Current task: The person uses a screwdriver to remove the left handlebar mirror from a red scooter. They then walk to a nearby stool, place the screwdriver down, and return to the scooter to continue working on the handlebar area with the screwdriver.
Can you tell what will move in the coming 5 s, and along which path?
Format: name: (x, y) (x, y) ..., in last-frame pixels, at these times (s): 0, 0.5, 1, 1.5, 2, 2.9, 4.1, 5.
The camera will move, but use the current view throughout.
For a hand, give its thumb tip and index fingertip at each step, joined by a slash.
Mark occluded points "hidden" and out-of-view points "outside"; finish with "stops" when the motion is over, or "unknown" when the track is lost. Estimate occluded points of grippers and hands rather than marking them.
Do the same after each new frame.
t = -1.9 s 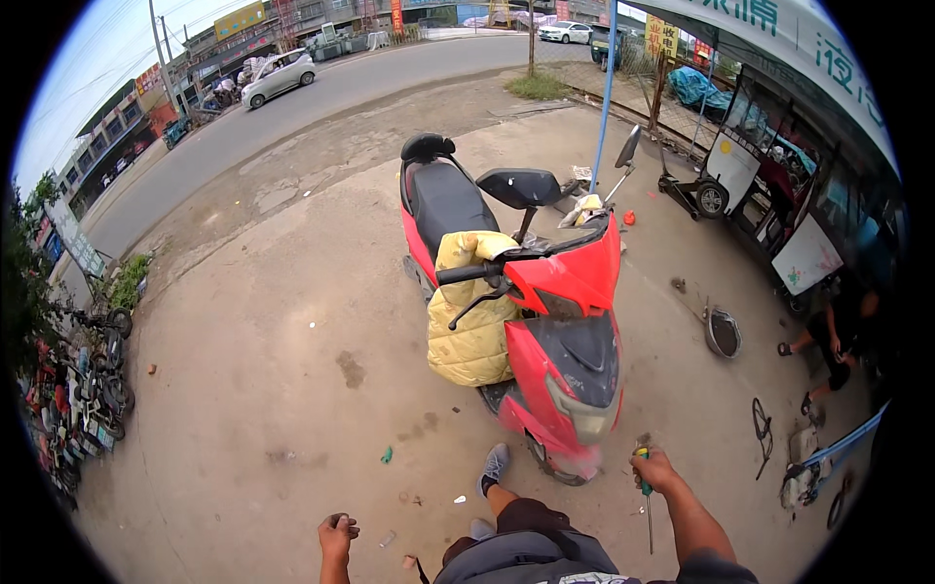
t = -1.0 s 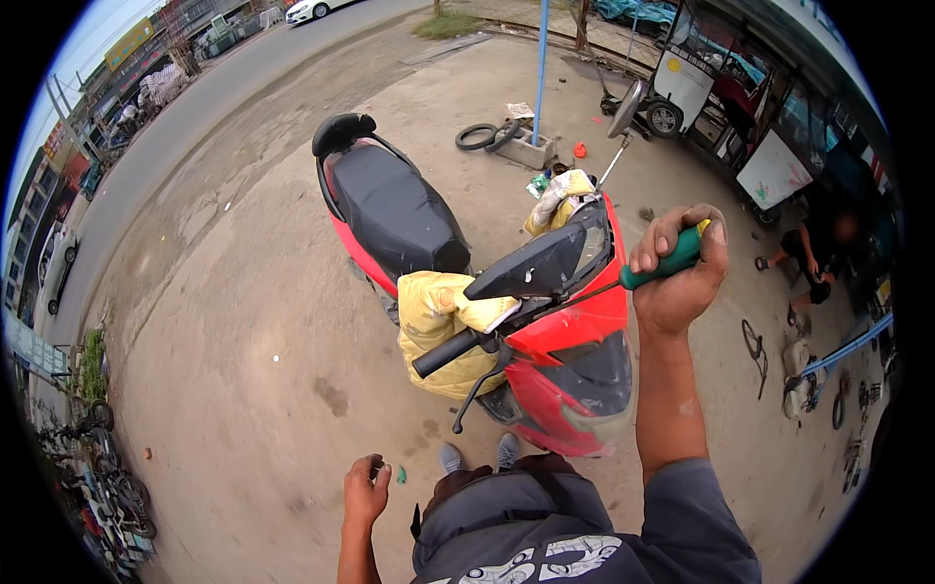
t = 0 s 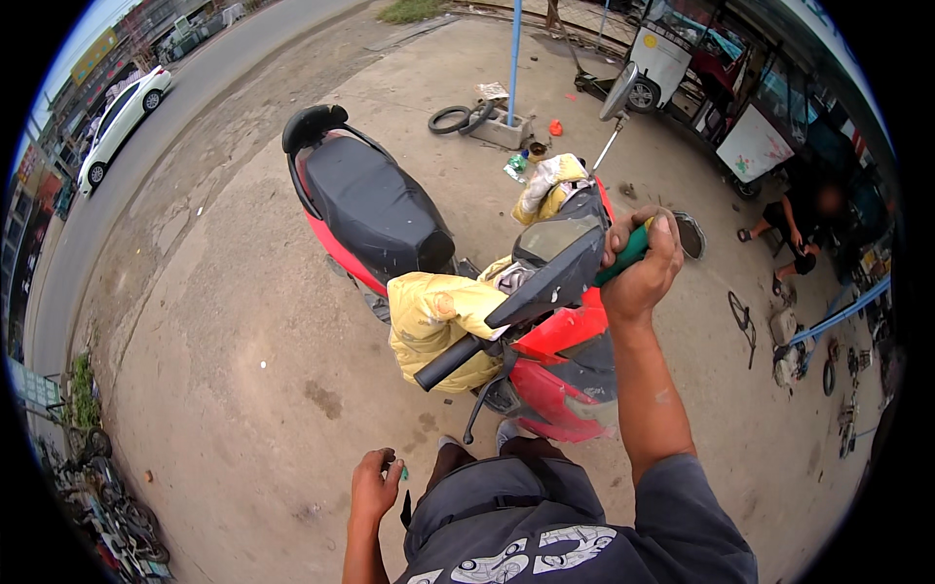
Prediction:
green and yellow screwdriver: (603, 274) (599, 277) (598, 279) (597, 274) (598, 273) (595, 290) (604, 294) (610, 301)
left hand: (399, 463)/(391, 454) (414, 397)/(408, 386) (474, 342)/(449, 324) (482, 334)/(461, 339) (484, 334)/(459, 345) (481, 319)/(483, 284) (474, 311)/(483, 280) (483, 329)/(492, 282)
right hand: (662, 217)/(636, 217) (655, 225)/(628, 223) (643, 244)/(625, 231) (639, 221)/(618, 236) (640, 222)/(620, 239) (648, 235)/(631, 240) (640, 246)/(635, 253) (640, 264)/(648, 270)

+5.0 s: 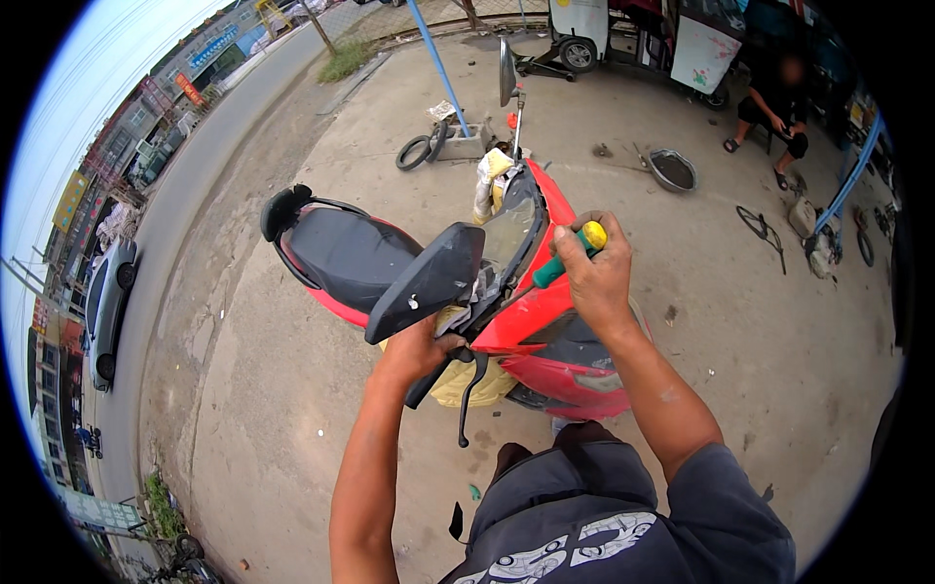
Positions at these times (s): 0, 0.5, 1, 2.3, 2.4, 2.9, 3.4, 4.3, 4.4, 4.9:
green and yellow screwdriver: (544, 277) (546, 276) (546, 276) (539, 284) (548, 280) (525, 278) (500, 266) (538, 283) (541, 283) (546, 290)
left hand: (455, 341)/(448, 297) (461, 345)/(454, 292) (461, 344)/(454, 292) (458, 339)/(447, 319) (458, 339)/(447, 315) (464, 332)/(451, 298) (464, 330)/(454, 302) (443, 338)/(446, 308) (442, 332)/(445, 304) (471, 361)/(472, 338)
right hand: (559, 230)/(575, 231) (561, 229)/(576, 230) (562, 230)/(577, 230) (563, 240)/(575, 241) (572, 232)/(582, 235) (528, 241)/(550, 236) (487, 221)/(514, 213) (555, 245)/(572, 242) (560, 248)/(576, 245) (572, 256)/(585, 252)

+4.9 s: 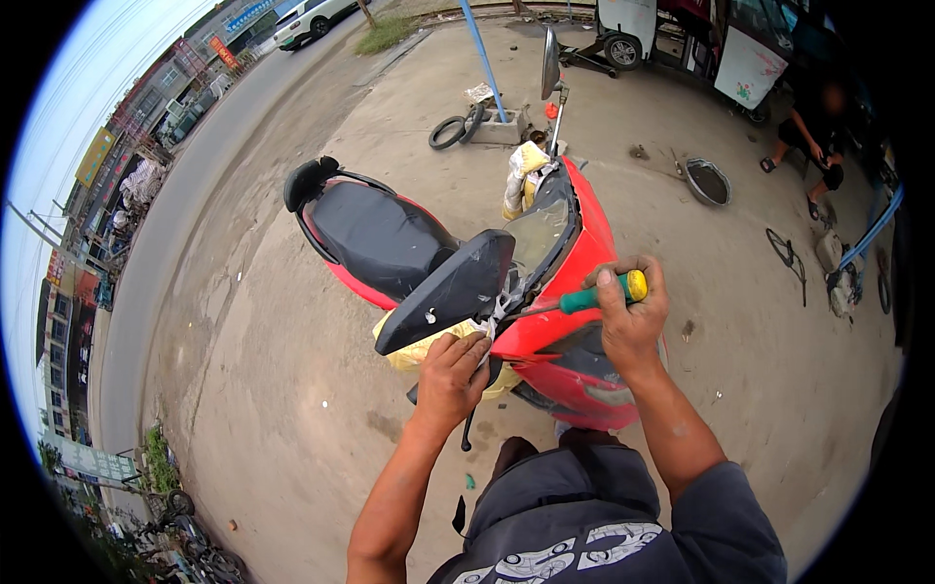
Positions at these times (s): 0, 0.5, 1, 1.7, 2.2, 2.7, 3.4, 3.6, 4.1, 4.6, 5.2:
green and yellow screwdriver: (570, 304) (608, 315) (632, 463) (666, 506) (709, 546) (732, 546) (748, 559) (766, 552) (778, 553) (791, 552) hidden
left hand: (483, 363)/(487, 340) (488, 361)/(488, 341) (495, 353)/(494, 338) (452, 303)/(450, 300) (415, 244)/(393, 237) (515, 268)/(476, 264) (581, 310)/(552, 302) (617, 403)/(594, 398) (681, 507)/(670, 509) (754, 372)/(750, 379) (828, 343)/(824, 345)
right hand: (602, 273)/(616, 269) (666, 282)/(670, 282) (694, 455)/(688, 455) (704, 496)/(702, 498) (733, 544)/(728, 547) (748, 546)/(744, 552) (762, 549)/(762, 554) (777, 540)/(779, 542) (786, 536)/(786, 537) (797, 533)/(790, 541) (801, 511)/(800, 510)

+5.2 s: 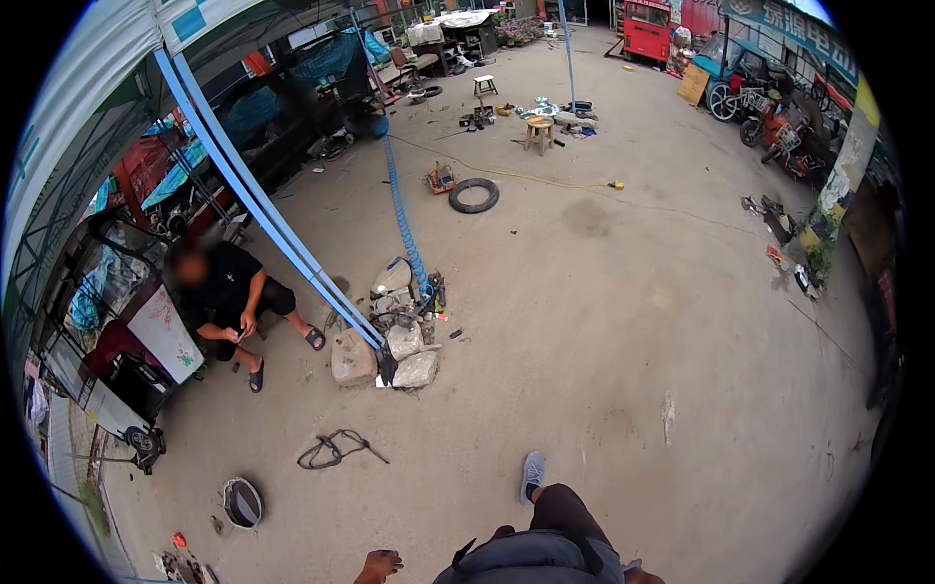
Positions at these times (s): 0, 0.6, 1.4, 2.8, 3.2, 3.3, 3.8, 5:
green and yellow screwdriver: (672, 536) (674, 407) (636, 323) (618, 149) (625, 113) (620, 111) (600, 89) (577, 140)
left hand: (396, 543)/(399, 544) (416, 483)/(419, 482) (428, 306)/(430, 308) (493, 156)/(495, 162) (519, 131)/(521, 135) (514, 134)/(515, 138) (543, 97)/(544, 102) (589, 108)/(588, 110)
right hand: outside/(621, 582) (650, 388)/(657, 395) (618, 309)/(621, 318) (608, 147)/(612, 151) (614, 113)/(617, 115) (608, 111)/(612, 113) (590, 93)/(591, 92) (570, 140)/(571, 141)

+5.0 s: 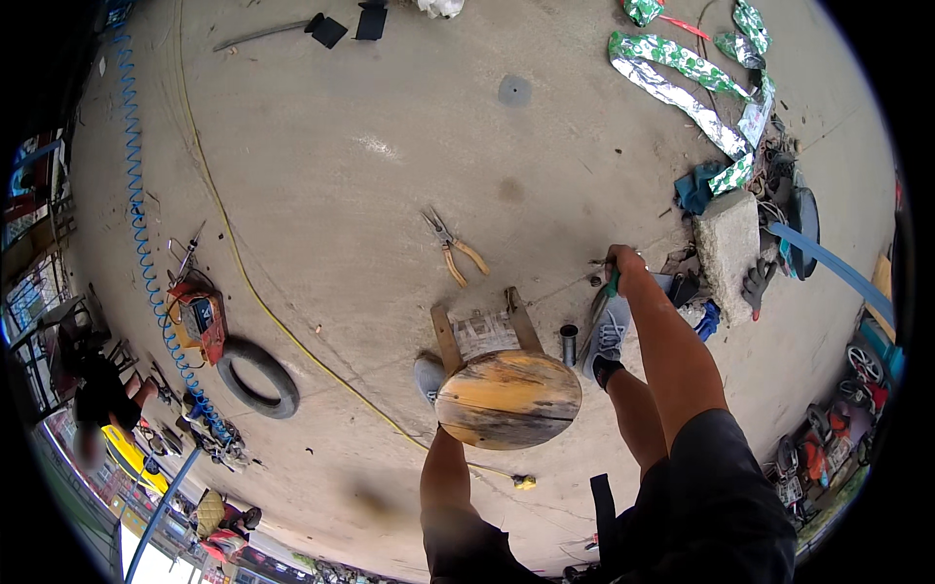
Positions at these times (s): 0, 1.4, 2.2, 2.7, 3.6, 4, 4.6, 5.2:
green and yellow screwdriver: (611, 289) hidden hidden hidden hidden hidden (272, 548) hidden
silver open-end wrench: (603, 261) hidden hidden hidden hidden hidden (270, 546) hidden
left hand: (502, 580)/(493, 575) (455, 566)/(458, 564) (450, 583)/(454, 577) outside/(431, 583) (385, 574)/(384, 571) (368, 583)/(368, 579) (351, 580)/(350, 577) (347, 581)/(348, 578)
right hand: (607, 250)/(607, 259) (532, 568)/(547, 572) (365, 572)/(370, 572) (316, 556)/(315, 554) (282, 552)/(284, 552) (288, 548)/(289, 547) (277, 549)/(276, 547) (290, 553)/(290, 553)

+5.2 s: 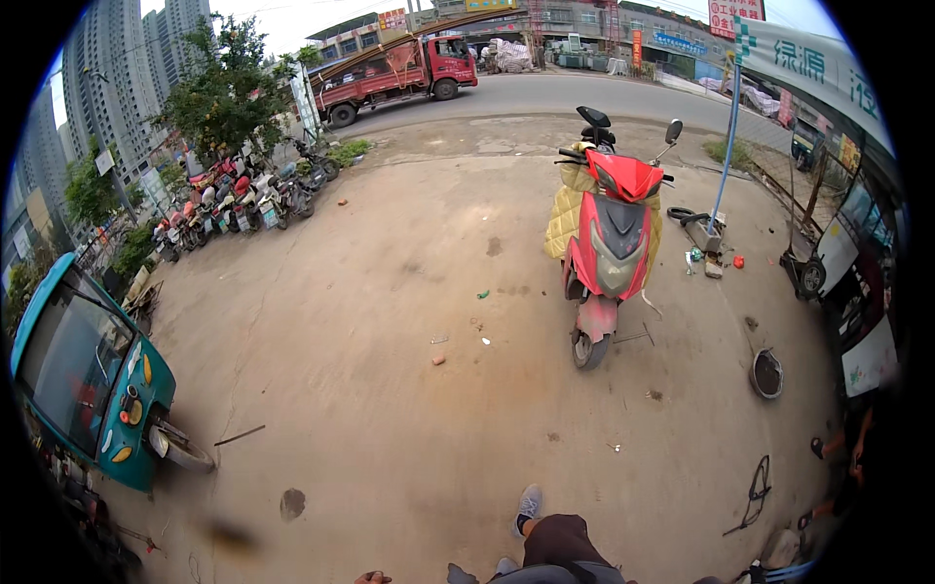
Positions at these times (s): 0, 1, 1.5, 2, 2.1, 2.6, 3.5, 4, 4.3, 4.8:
green and yellow screwdriver: hidden (581, 398) (546, 277) (509, 179) (508, 175) (528, 179) (566, 159) (575, 156) (580, 160) (575, 167)
silver open-end wrench: hidden (589, 365) (542, 386) (523, 176) (523, 169) (555, 160) (572, 175) (576, 175) (577, 173) (581, 165)
left hand: (380, 568)/(385, 569) (443, 100)/(440, 85) (462, 259)/(463, 264) (492, 186)/(493, 181) (506, 182)/(506, 177) (536, 180)/(531, 182) (567, 161)/(572, 158) (578, 159)/(588, 154) (580, 163)/(593, 157) (575, 169)/(586, 165)
right hand: (607, 578)/(609, 580) (570, 377)/(574, 384) (520, 390)/(523, 401) (515, 174)/(512, 177) (515, 166)/(512, 169) (555, 157)/(551, 161) (570, 172)/(569, 176) (577, 171)/(571, 178) (579, 169)/(573, 176) (585, 161)/(580, 167)

